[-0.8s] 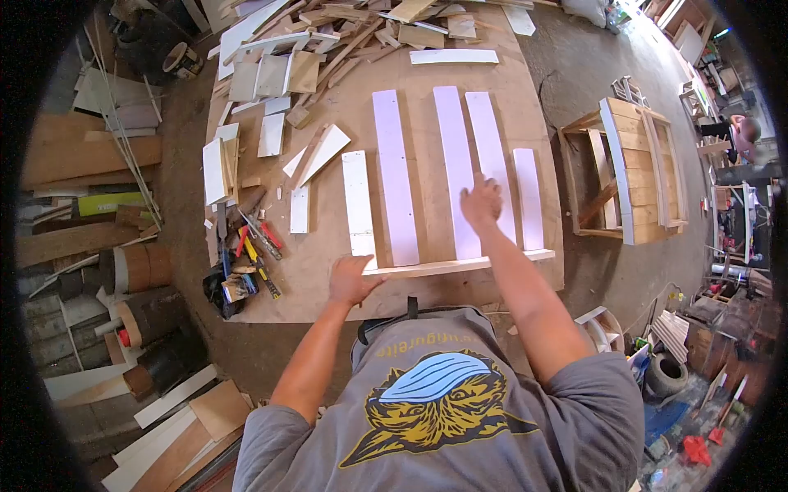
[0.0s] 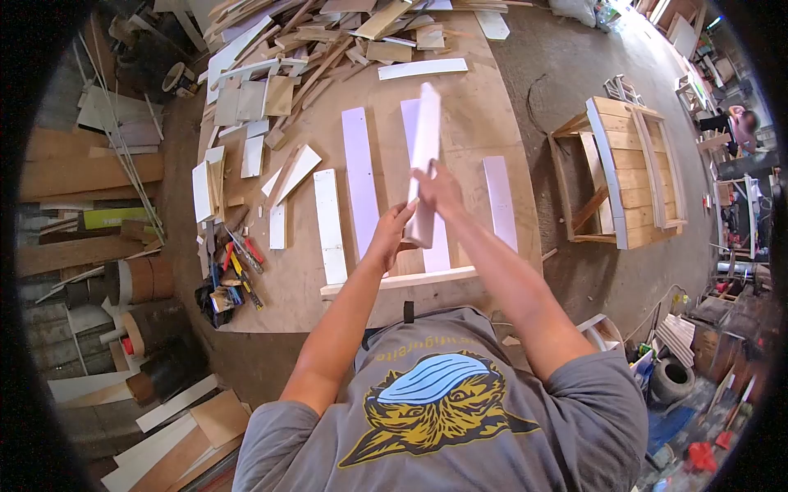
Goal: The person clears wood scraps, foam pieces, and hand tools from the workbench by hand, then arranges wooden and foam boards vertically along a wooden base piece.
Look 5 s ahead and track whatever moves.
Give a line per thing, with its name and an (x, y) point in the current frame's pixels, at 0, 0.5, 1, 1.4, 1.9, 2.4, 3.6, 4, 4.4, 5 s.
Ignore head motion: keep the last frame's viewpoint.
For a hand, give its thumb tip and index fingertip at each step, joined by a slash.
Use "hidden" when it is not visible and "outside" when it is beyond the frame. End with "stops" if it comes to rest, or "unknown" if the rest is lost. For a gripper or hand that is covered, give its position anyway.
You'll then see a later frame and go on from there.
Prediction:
long lilac board: (425, 164) (366, 146) (280, 180) stops
long lilac board: (419, 178) (421, 181) (441, 174) (449, 176) (454, 181) (456, 180) (457, 179) stops
left hand: (415, 204)/(416, 207) (368, 207)/(365, 194) (287, 232)/(283, 223) (275, 234)/(265, 234) (398, 292)/(391, 265) (415, 259)/(403, 246) (439, 254)/(439, 238) (461, 231)/(439, 204) (485, 220)/(444, 190) (484, 220)/(445, 188)
right hand: (416, 170)/(431, 165) (421, 215)/(436, 181) (436, 206)/(451, 176) (447, 208)/(461, 178) (451, 223)/(470, 188) (490, 211)/(505, 197) (457, 229)/(482, 196) (492, 212)/(511, 200) (498, 235)/(515, 215) (498, 235)/(516, 214)

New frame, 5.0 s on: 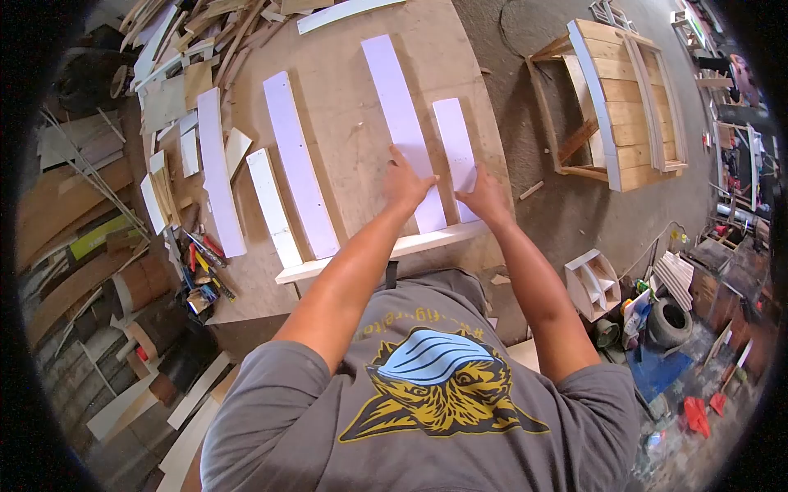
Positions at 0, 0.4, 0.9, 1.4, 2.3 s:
left hand: (437, 180)/(387, 147) (436, 180)/(390, 145) (436, 180)/(391, 145) (438, 179)/(391, 146) (327, 233)/(311, 222)
right hand: (457, 195)/(478, 167) (459, 195)/(479, 167) (460, 195)/(479, 169) (459, 196)/(478, 170) (431, 231)/(441, 198)

